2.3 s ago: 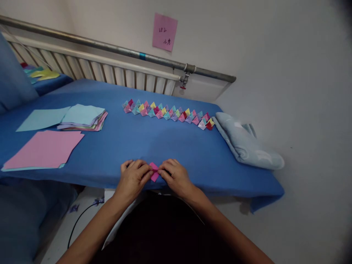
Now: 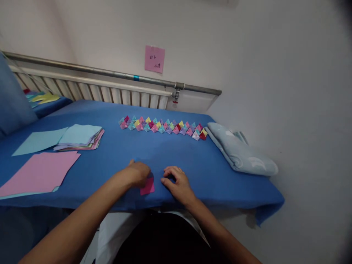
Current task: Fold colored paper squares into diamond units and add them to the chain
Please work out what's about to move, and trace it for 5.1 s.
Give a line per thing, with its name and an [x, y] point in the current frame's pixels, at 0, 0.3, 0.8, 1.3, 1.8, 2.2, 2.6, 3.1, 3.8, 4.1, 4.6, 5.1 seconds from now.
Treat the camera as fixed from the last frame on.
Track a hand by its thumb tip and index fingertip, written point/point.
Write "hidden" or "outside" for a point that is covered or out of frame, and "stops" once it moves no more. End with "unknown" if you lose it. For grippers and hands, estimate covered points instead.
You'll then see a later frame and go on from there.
folded magenta paper: [147, 186] [147, 175] [150, 179] [153, 188] [153, 191] [153, 191] [153, 192] [153, 188] stops
left hand: [142, 182]/[144, 182] [145, 177]/[139, 179] [149, 181]/[148, 180] [147, 191]/[152, 190] [146, 196]/[151, 193] [146, 196]/[155, 189] [146, 196]/[155, 190] [147, 194]/[152, 190] [147, 187]/[144, 190] [147, 186]/[143, 190] [147, 186]/[141, 191] [139, 200]/[152, 190]
right hand: [163, 179]/[164, 178] [156, 180]/[156, 177] [157, 180]/[155, 184] [160, 191]/[155, 189] [160, 196]/[155, 194] [159, 197]/[153, 194] [159, 195]/[157, 194] [159, 190]/[158, 193] [159, 187]/[160, 192] stops

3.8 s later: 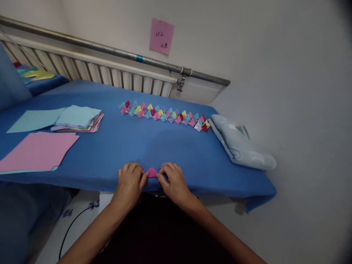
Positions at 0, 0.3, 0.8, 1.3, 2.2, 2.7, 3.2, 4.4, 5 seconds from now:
left hand: [148, 172]/[144, 174] [147, 171]/[143, 174] [148, 171]/[141, 175] [139, 183]/[152, 175] [137, 188]/[145, 175] [141, 183]/[144, 176] [141, 178]/[143, 176] [151, 174]/[153, 173] [155, 172]/[154, 172]
right hand: [159, 172]/[160, 177] [160, 172]/[161, 176] [160, 172]/[161, 176] [159, 172]/[161, 175] [156, 184]/[148, 175] [156, 183]/[149, 176] [156, 184]/[149, 176] [167, 181]/[162, 174] [160, 178]/[157, 173]

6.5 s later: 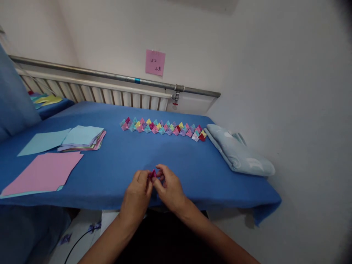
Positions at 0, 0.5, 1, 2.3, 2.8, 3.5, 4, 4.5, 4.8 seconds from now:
folded magenta paper: [153, 175] [155, 175] [154, 182] [156, 192] [151, 183] [154, 188] stops
left hand: [150, 178]/[153, 175] [152, 179]/[154, 175] [153, 180]/[151, 178] [158, 194]/[153, 203] [154, 179]/[148, 189] [150, 191]/[154, 187] [151, 192]/[153, 187] [151, 189]/[153, 188] [151, 187]/[151, 188]
right hand: [155, 178]/[154, 168] [157, 177]/[154, 172] [159, 180]/[153, 180] [158, 185]/[158, 193] [157, 190]/[154, 186] [157, 194]/[152, 187] [156, 191]/[153, 189] [158, 190]/[156, 190] [158, 188]/[156, 190]

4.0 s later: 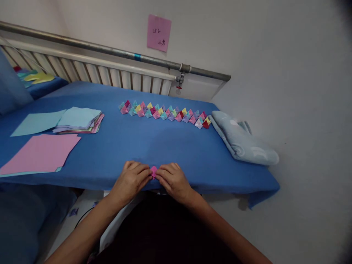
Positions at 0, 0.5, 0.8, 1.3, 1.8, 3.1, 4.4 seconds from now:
left hand: [152, 176]/[154, 172] [152, 173]/[153, 172] [152, 172]/[152, 172] [151, 170]/[149, 173] [151, 168]/[147, 172] [149, 169]/[142, 170] [149, 169]/[141, 169]
right hand: [156, 176]/[153, 173] [159, 174]/[156, 174] [158, 172]/[157, 174] [158, 170]/[159, 174] [158, 168]/[160, 174] [155, 169]/[159, 168] [151, 169]/[157, 168]

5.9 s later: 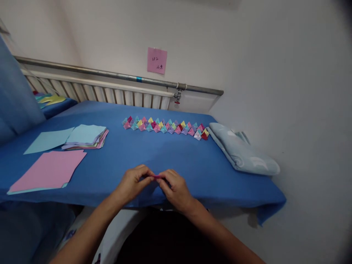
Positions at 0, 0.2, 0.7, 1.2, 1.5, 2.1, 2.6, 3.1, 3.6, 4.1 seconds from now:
folded magenta paper: [157, 177] [159, 175] [158, 189] [158, 188] [158, 186] [158, 187] [159, 187] [159, 185] [156, 187] [155, 187]
left hand: [153, 176]/[153, 179] [154, 174]/[156, 176] [154, 194]/[158, 191] [155, 193]/[159, 189] [155, 189]/[156, 189] [155, 183]/[151, 190] [156, 184]/[156, 186] [149, 198]/[160, 189] [143, 198]/[155, 188] [149, 190]/[151, 189]
right hand: [158, 178]/[155, 180] [162, 176]/[158, 177] [164, 193]/[157, 188] [163, 193]/[159, 190] [162, 188]/[160, 190] [163, 185]/[165, 190] [162, 184]/[166, 188] [162, 186]/[166, 187] [159, 184]/[159, 186] [157, 186]/[158, 185]

